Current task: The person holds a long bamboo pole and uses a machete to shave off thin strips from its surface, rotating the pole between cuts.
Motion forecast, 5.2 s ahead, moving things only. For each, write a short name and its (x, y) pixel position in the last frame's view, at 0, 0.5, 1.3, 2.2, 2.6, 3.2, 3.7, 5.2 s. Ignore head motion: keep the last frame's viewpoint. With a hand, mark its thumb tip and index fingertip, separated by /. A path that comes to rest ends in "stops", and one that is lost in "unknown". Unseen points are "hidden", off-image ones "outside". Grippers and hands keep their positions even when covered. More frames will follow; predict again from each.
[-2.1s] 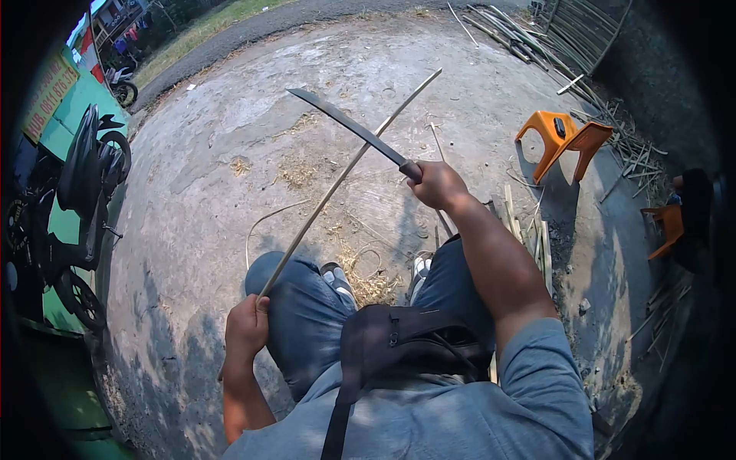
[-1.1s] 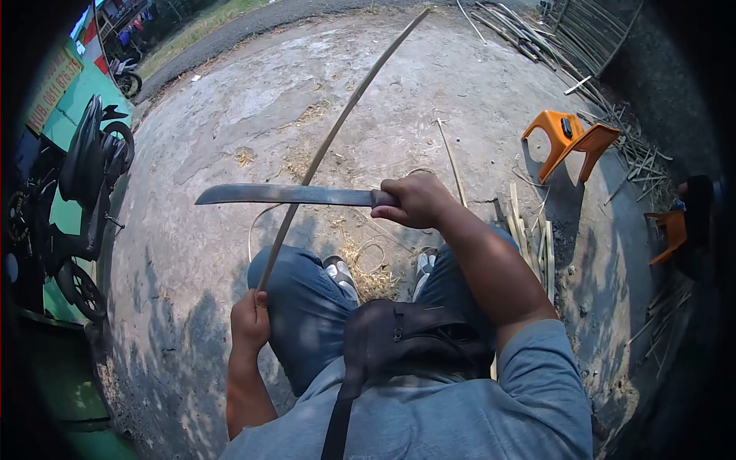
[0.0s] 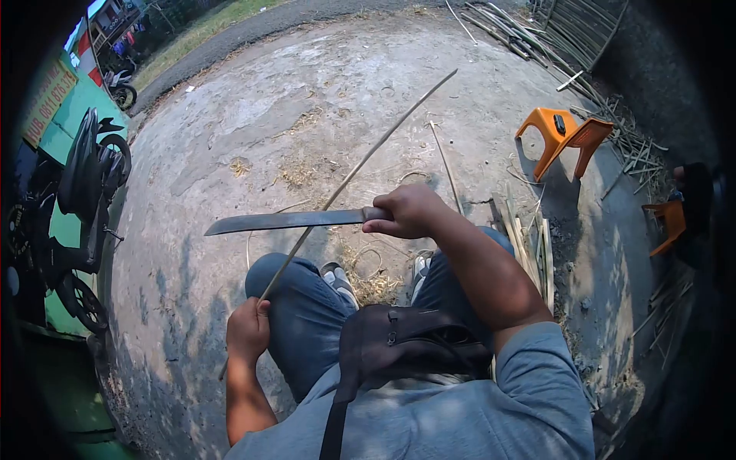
long thin bamboo strip: (336, 194) (337, 194) (338, 161) (330, 152) (324, 171) (324, 162) (338, 165) (330, 159)
machete: (301, 220) (309, 214) (348, 131) (330, 157) (240, 101) (265, 117) (325, 164) (293, 218)
right hand: (365, 230)/(390, 216) (370, 230)/(395, 216) (398, 172)/(418, 177) (388, 184)/(417, 185) (279, 130)/(344, 125) (321, 152)/(367, 158) (380, 199)/(401, 197) (362, 238)/(379, 221)

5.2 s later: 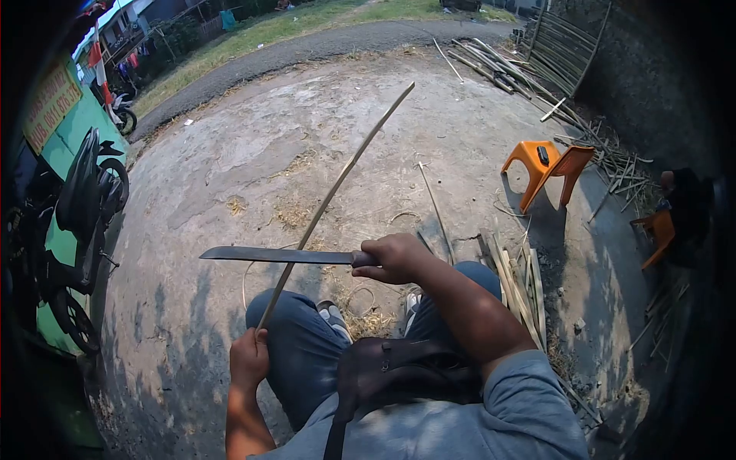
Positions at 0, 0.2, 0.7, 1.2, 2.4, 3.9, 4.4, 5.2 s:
machete: (292, 256) (292, 253) (298, 228) (312, 213) (289, 255) (299, 228) (296, 244) (305, 225)
right hand: (356, 275)/(371, 259) (355, 273)/(371, 258) (355, 258)/(375, 247) (360, 247)/(379, 242) (352, 273)/(370, 258) (359, 256)/(379, 246) stops

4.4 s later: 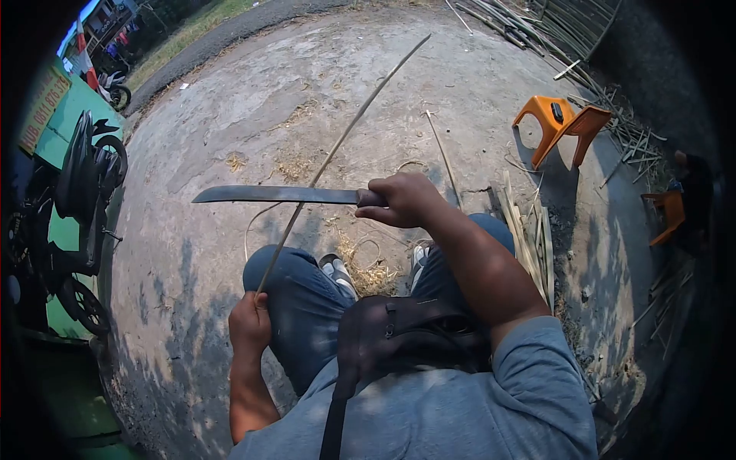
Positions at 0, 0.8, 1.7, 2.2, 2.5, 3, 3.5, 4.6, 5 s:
machete: (292, 194) (301, 173) (318, 138) (328, 117) (300, 198) (309, 169) (330, 131) (340, 118) (315, 161)
right hand: (358, 214)/(382, 200) (360, 209)/(383, 199) (373, 179)/(393, 175) (380, 164)/(402, 166) (368, 216)/(389, 200) (369, 203)/(389, 195) (379, 174)/(398, 174) (387, 164)/(406, 169) (375, 193)/(397, 187)

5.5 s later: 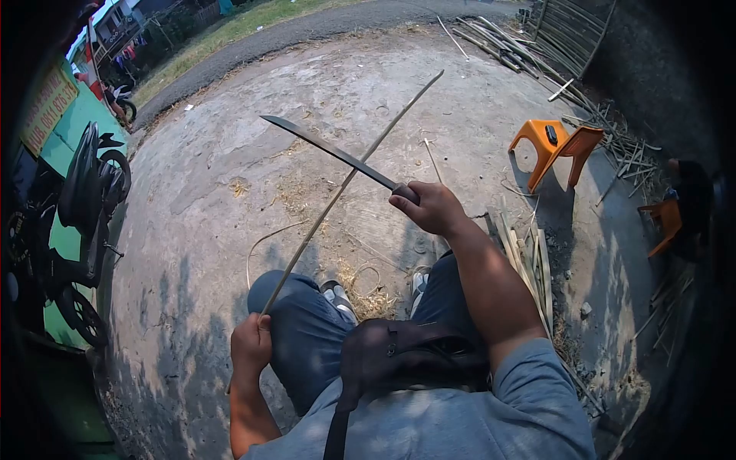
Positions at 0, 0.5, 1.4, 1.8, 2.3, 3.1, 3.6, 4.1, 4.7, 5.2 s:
long thin bamboo strip: (340, 190) (336, 190) (340, 193) (334, 188) (332, 189) (332, 189) (336, 190) (334, 189) (338, 187) (326, 178)
machete: (342, 155) (329, 173) (296, 231) (302, 210) (303, 215) (333, 155) (304, 212) (306, 213) (345, 151) (314, 178)
right hand: (391, 200)/(406, 200) (383, 209)/(406, 208) (362, 248)/(382, 233) (366, 239)/(387, 225) (368, 242)/(387, 227) (383, 197)/(399, 198) (366, 236)/(385, 223) (368, 238)/(389, 225) (389, 200)/(411, 201) (374, 214)/(393, 209)

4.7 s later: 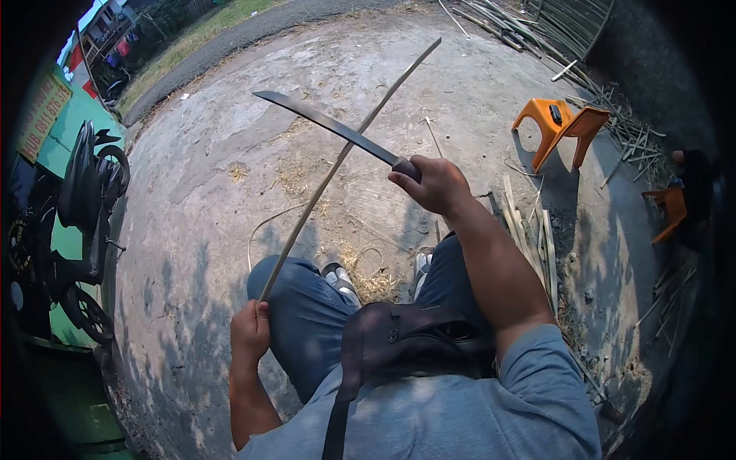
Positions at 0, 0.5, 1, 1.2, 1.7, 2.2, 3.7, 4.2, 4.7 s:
long thin bamboo strip: (336, 167) (323, 158) (327, 165) (331, 163) (332, 164) (332, 179) (324, 166) stops
machete: (342, 130) (310, 158) (292, 208) (311, 169) (283, 251) (306, 199) (288, 218) (301, 193) (329, 138)
right hand: (390, 179)/(412, 179) (374, 194)/(394, 189) (358, 233)/(379, 219) (378, 199)/(400, 192) (352, 255)/(370, 232) (364, 228)/(385, 213) (360, 234)/(382, 217) (366, 223)/(388, 211) (372, 184)/(386, 190)

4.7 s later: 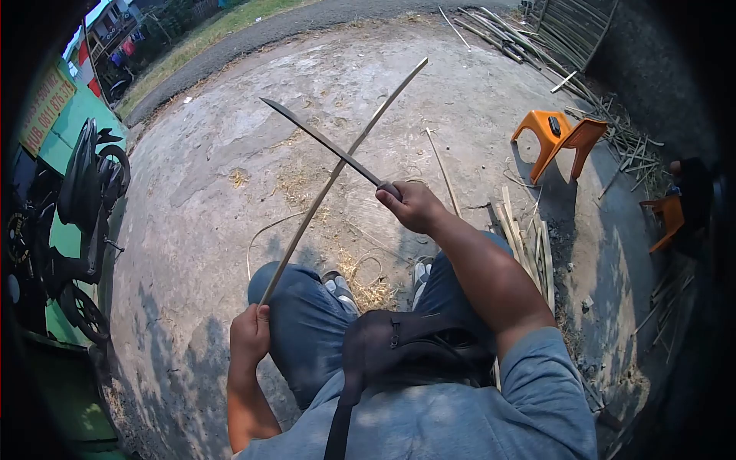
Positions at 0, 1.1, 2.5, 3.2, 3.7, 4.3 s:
long thin bamboo strip: (332, 178) (317, 165) (332, 172) (334, 173) (330, 164) (331, 166)
machete: (333, 147) (301, 179) (303, 201) (291, 241) (300, 200) (300, 205)
right hand: (375, 194)/(387, 200) (366, 211)/(387, 204) (369, 233)/(391, 218) (360, 250)/(380, 232) (369, 231)/(391, 218) (368, 233)/(388, 218)

